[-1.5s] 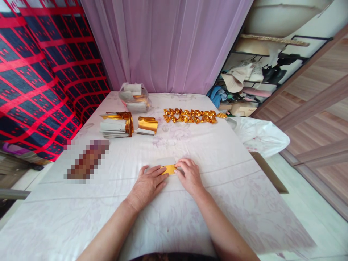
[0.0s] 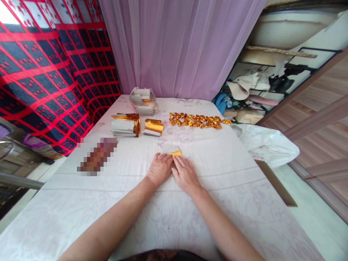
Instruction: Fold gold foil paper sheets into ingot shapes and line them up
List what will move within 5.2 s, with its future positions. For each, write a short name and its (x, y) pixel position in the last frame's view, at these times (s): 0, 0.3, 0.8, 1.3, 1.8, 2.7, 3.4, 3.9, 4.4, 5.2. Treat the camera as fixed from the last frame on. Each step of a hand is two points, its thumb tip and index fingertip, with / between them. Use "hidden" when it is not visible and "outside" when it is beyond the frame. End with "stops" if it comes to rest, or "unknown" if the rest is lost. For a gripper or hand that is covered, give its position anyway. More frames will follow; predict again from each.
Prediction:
gold foil paper sheet: (172, 154) (172, 154) (172, 157) (173, 157) (170, 157) (173, 162) stops
left hand: (172, 165)/(175, 160) (172, 168)/(175, 160) (170, 170)/(173, 162) (171, 173)/(173, 161) (166, 173)/(169, 163) (169, 171)/(170, 167) (169, 170)/(169, 168) (168, 167)/(168, 169) stops
right hand: (175, 167)/(173, 158) (176, 167)/(176, 157) (172, 171)/(174, 157) (172, 173)/(175, 157) (174, 172)/(175, 158) (179, 171)/(177, 163) (175, 169)/(173, 171) (176, 167)/(175, 171) stops

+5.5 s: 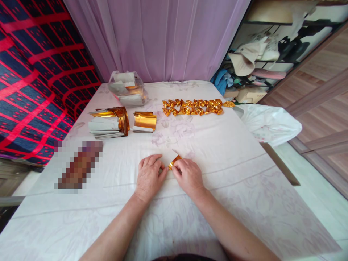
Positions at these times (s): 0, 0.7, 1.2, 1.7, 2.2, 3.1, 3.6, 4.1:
left hand: (166, 168)/(163, 170) (165, 168)/(164, 169) (165, 168)/(164, 169) (168, 166)/(165, 166) (164, 166)/(164, 165) (170, 170)/(171, 168) (172, 169)/(169, 167) (169, 168)/(169, 166)
right hand: (175, 165)/(176, 170) (172, 167)/(174, 166) (179, 167)/(177, 167) (178, 167)/(176, 167) (173, 166)/(175, 167) (189, 166)/(180, 161) (186, 169)/(177, 166) (177, 173)/(173, 172)

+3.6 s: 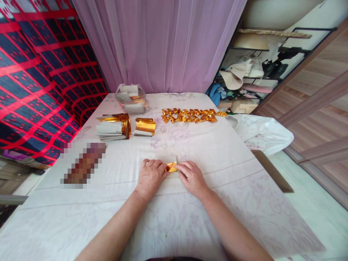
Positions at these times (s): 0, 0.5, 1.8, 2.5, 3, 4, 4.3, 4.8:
right hand: (181, 171)/(173, 167) (173, 173)/(169, 173) (174, 174)/(170, 171) (172, 172)/(172, 174) (173, 169)/(173, 173) stops

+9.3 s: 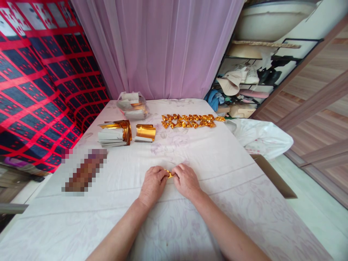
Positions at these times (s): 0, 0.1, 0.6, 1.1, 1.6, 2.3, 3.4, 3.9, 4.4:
left hand: (166, 176)/(170, 177) (166, 176)/(170, 177) (166, 176)/(169, 177) (165, 178)/(170, 176) (164, 180)/(170, 175) (166, 178)/(170, 176) (158, 173)/(167, 168) (165, 174)/(166, 174) (164, 173)/(164, 175)

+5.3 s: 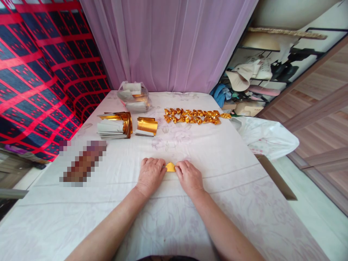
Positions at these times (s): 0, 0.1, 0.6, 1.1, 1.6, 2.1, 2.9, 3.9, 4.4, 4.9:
right hand: (178, 166)/(177, 169) (177, 166)/(176, 169) (174, 169)/(175, 170) (179, 169)/(175, 169) (172, 169)/(175, 169) (184, 169)/(178, 169) (182, 167)/(177, 164) (182, 171)/(176, 164) (184, 175)/(173, 173) (176, 176)/(172, 178)

